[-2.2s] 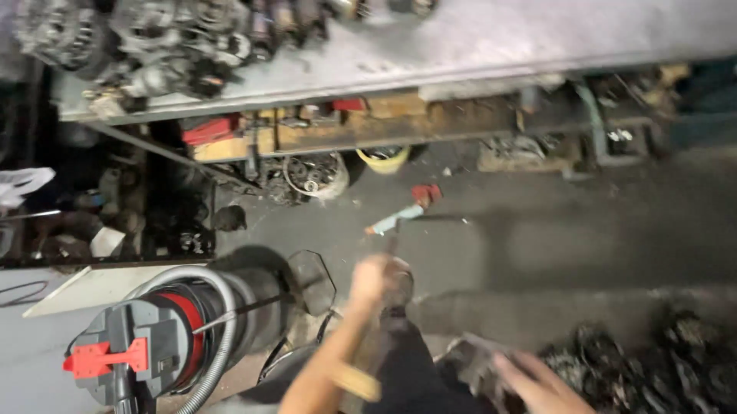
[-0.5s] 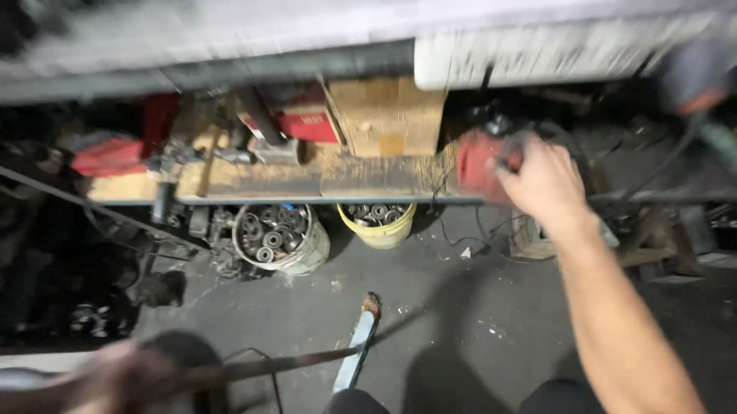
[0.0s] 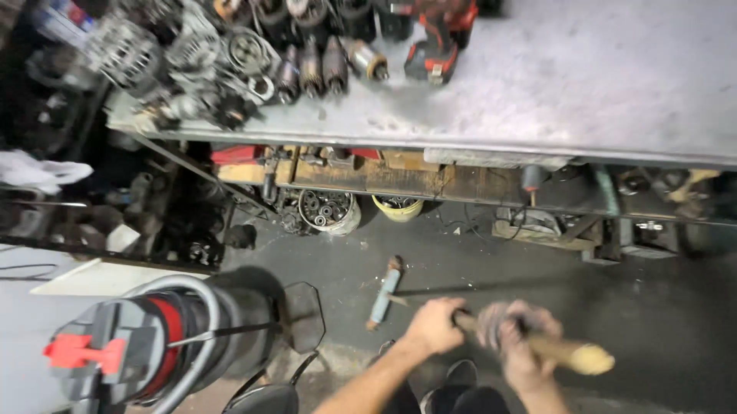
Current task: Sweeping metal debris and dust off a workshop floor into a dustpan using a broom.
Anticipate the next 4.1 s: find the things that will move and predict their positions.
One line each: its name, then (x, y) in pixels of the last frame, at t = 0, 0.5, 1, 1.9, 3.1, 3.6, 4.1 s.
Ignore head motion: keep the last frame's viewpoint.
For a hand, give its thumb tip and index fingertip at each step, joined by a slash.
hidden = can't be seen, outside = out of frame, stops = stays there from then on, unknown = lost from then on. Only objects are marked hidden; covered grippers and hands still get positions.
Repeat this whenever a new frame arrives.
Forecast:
broom with wooden handle and light blue head: (463, 320) (422, 404) (395, 314) (419, 342) (408, 331) (386, 377) (573, 397)
left hand: (461, 338)/(466, 315) outside (365, 413)/(344, 411) outside outside unknown
right hand: (470, 387)/(480, 332) (417, 399)/(408, 365) (399, 305)/(400, 290) (398, 347)/(413, 341) (392, 330)/(403, 324) (373, 405)/(376, 387) (525, 365)/(549, 377)

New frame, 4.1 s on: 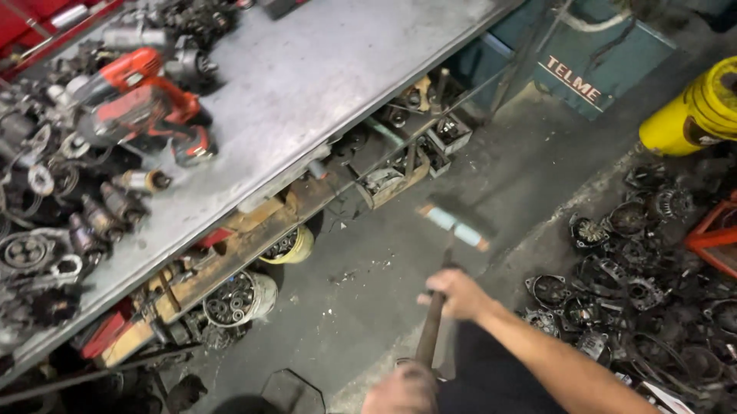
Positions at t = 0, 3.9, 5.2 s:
broom with wooden handle and light blue head: (439, 299) (514, 222) (523, 195)
right hand: (420, 304)/(438, 296) (508, 223)/(513, 217) (506, 213)/(512, 207)

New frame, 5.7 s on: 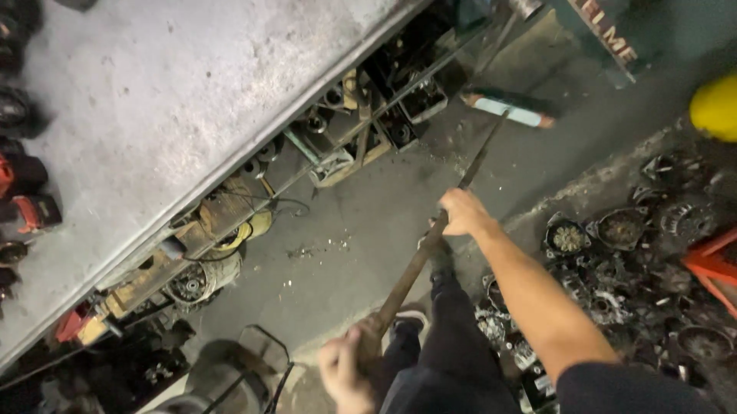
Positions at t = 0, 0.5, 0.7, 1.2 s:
broom with wooden handle and light blue head: (436, 232) (397, 289) (377, 289) (339, 331)
left hand: (330, 354)/(334, 368) (321, 404)/(315, 410) outside outside
right hand: (432, 228)/(448, 220) (376, 291)/(398, 279) (361, 297)/(381, 289) (329, 332)/(342, 320)

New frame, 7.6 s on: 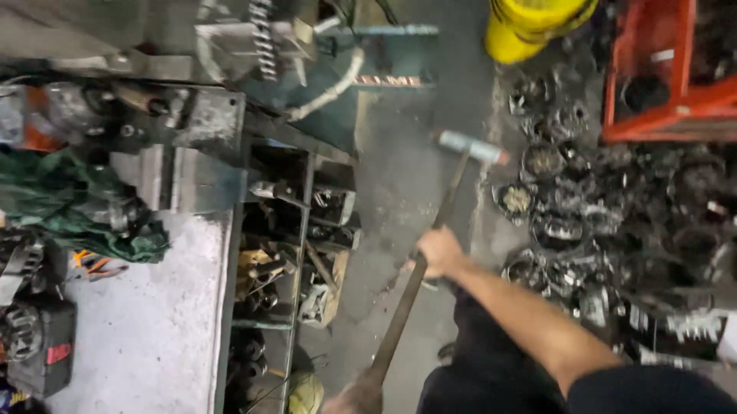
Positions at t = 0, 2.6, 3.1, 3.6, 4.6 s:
broom with wooden handle and light blue head: (419, 270) (275, 300) (337, 318) (344, 287) (382, 345)
left hand: (329, 406)/(325, 401) outside unknown
right hand: (411, 269)/(422, 254) (296, 287)/(299, 279) (338, 318)/(334, 306) (372, 276)/(374, 265) (374, 352)/(374, 338)

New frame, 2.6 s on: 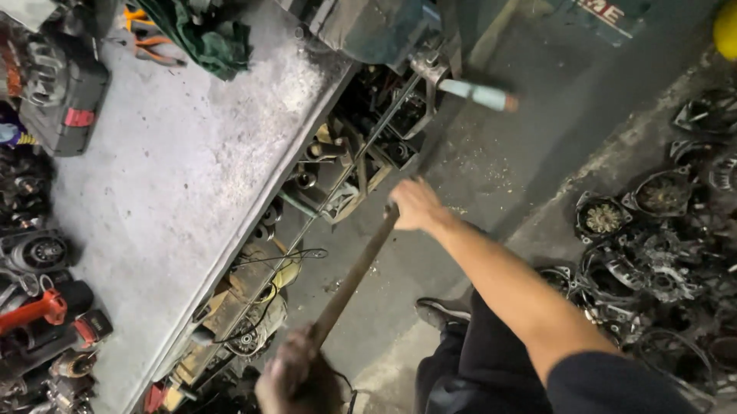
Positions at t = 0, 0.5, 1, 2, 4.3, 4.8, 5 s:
broom with wooden handle and light blue head: (387, 225) (413, 274) (478, 268) (437, 326) (378, 344) (298, 404) outside
right hand: (392, 219)/(400, 213) (415, 276)/(416, 261) (475, 262)/(483, 253) (425, 326)/(433, 314) (370, 352)/(378, 338) (334, 370)/(340, 356) (336, 388)/(336, 372)

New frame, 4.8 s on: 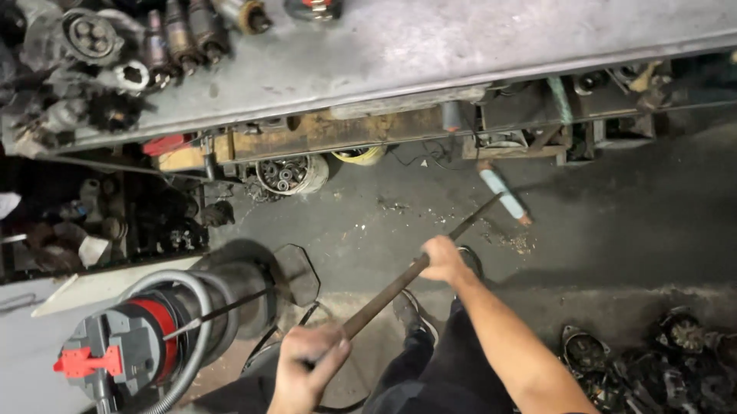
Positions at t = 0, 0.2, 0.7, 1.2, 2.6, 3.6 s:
broom with wooden handle and light blue head: (421, 262) (396, 280) (365, 259) (395, 257) (373, 286) (328, 330)
left hand: (350, 341)/(331, 362) (326, 375)/(306, 401) outside (387, 391)/outside outside outside
right hand: (415, 265)/(427, 257) (399, 280)/(407, 267) (378, 256)/(376, 244) (398, 259)/(405, 243) (373, 285)/(389, 272) (342, 334)/(343, 312)

